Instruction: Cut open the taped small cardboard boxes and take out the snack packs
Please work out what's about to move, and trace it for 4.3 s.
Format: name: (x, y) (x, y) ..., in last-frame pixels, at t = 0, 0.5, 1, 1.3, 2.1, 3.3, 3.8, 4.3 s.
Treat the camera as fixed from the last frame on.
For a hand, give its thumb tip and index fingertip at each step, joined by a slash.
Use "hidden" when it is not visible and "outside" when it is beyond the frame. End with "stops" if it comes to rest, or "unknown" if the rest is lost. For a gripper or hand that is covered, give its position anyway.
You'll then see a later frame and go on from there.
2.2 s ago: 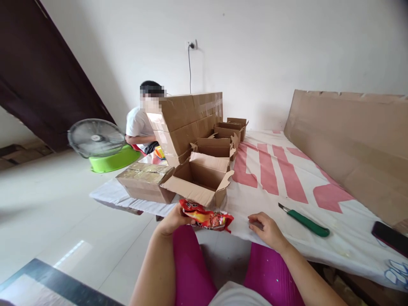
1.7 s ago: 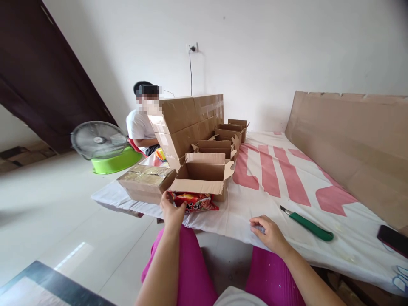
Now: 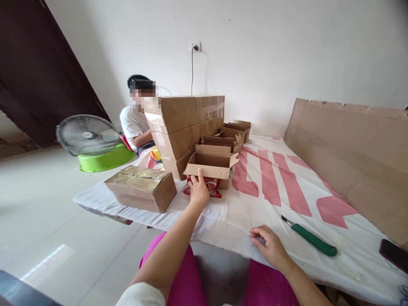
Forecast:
red snack pack: (208, 186) (206, 180) (205, 179) (204, 178) (204, 174) stops
small taped cardboard box: (141, 188) (141, 188) (141, 188) (141, 188) (141, 188) (255, 209) (257, 208) (258, 207)
left hand: (203, 187)/(198, 170) (204, 183)/(200, 169) (206, 183)/(196, 170) (208, 184)/(197, 171) (196, 189)/(197, 182) (230, 206)/(227, 189) (220, 201)/(218, 196) (223, 212)/(222, 202)
right hand: (253, 237)/(250, 234) (252, 237)/(250, 235) (249, 230)/(247, 230) (246, 227)/(245, 230) (246, 226)/(245, 230) (295, 211)/(276, 203) unknown

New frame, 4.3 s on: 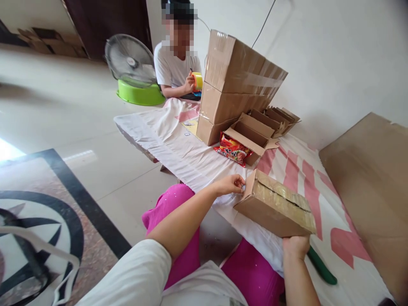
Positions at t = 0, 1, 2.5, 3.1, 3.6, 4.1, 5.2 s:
green utility knife: (320, 265) (320, 265) (320, 265) (320, 265) (323, 240) (283, 188) (338, 226)
left hand: (243, 194)/(244, 185) (267, 253)/(262, 247) (245, 178)/(247, 182) (252, 185)/(252, 182) (257, 196)/(259, 188) stops
right hand: (301, 220)/(289, 205) (269, 259)/(268, 260) (295, 248)/(302, 233) (300, 248)/(299, 242) (325, 247)/(324, 234) (292, 195)/(284, 184) (352, 233)/(336, 221)

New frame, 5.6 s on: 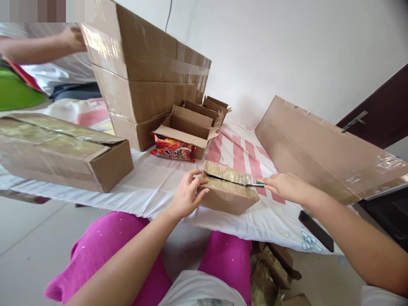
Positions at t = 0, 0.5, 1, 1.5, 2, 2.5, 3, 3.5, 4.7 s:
green utility knife: (259, 184) (260, 182) (263, 184) (262, 186) (275, 186) (270, 203) (268, 202) (272, 205) (263, 227)
left hand: (207, 188)/(207, 181) (207, 188)/(207, 181) (206, 188)/(206, 181) (207, 189)/(208, 182) (208, 189)/(209, 182) (207, 188)/(210, 181) (209, 190)/(208, 173) (210, 193)/(206, 173) (213, 205)/(211, 203)
right hand: (265, 186)/(257, 182) (268, 184)/(260, 180) (273, 185)/(266, 182) (268, 187)/(262, 184) (281, 185)/(274, 185) (260, 199)/(262, 201) (257, 200)/(261, 202) (260, 206)/(264, 204) unknown

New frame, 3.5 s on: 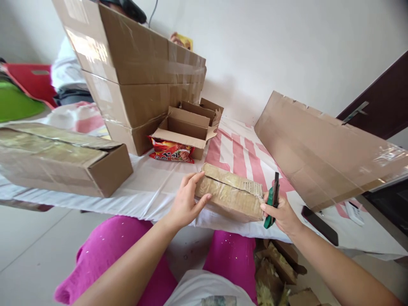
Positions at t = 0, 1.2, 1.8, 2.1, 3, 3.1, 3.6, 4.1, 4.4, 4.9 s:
red snack pack: (172, 152) (172, 152) (172, 152) (172, 152) (172, 152) (172, 152) (172, 152) (170, 168) (180, 155) (188, 149)
small taped cardboard box: (231, 194) (229, 193) (229, 192) (229, 193) (229, 192) (229, 192) (229, 191) (226, 190) (221, 190) (219, 199)
green utility knife: (272, 202) (261, 224) stops
left hand: (209, 193)/(204, 173) (212, 205)/(210, 204) (212, 205)/(210, 204) (212, 205)/(209, 204) (211, 203)/(211, 203) (212, 203)/(211, 203) (209, 199)/(212, 196) (165, 179)/(170, 164) (175, 153)/(176, 150) (185, 144)/(166, 135)

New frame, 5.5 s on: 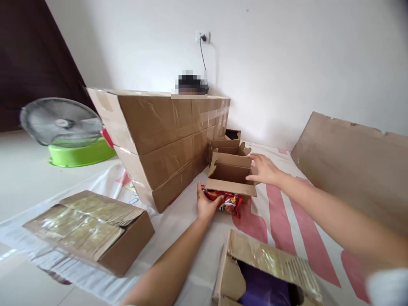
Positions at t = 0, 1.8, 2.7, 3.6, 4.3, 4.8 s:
red snack pack: (223, 201) (222, 177) (222, 188) stops
open empty cardboard box: (231, 176) (234, 161) stops
small taped cardboard box: (268, 276) (268, 276) (268, 276) (233, 222) outside (256, 282)
left hand: (222, 195)/(200, 181) (219, 181)/(209, 172) (187, 229)/(190, 224) (224, 277)/(204, 236) outside/(226, 240) unknown
right hand: (249, 179)/(248, 159) (247, 168)/(248, 167) (281, 271)/(277, 245) (264, 260)/(268, 231) unknown

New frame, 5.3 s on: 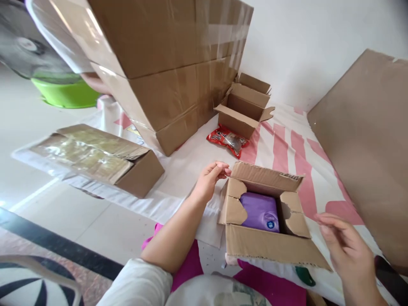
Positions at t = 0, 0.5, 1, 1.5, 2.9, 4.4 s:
small taped cardboard box: (265, 215) (261, 215) (251, 206) (215, 155) (226, 154) (219, 149)
purple soft pack: (260, 212) (252, 211) (290, 200) (291, 239) (291, 177) (205, 179)
left hand: (223, 163)/(227, 168) (237, 204)/(244, 184) (225, 191)/(233, 169) (204, 145)/(210, 130) (280, 179)/(280, 160) (206, 194)/(200, 170)
right hand: (321, 227)/(319, 220) (258, 218)/(248, 201) (313, 193)/(306, 193) (307, 237)/(299, 234) (296, 185)/(300, 180) (231, 238)/(228, 240)

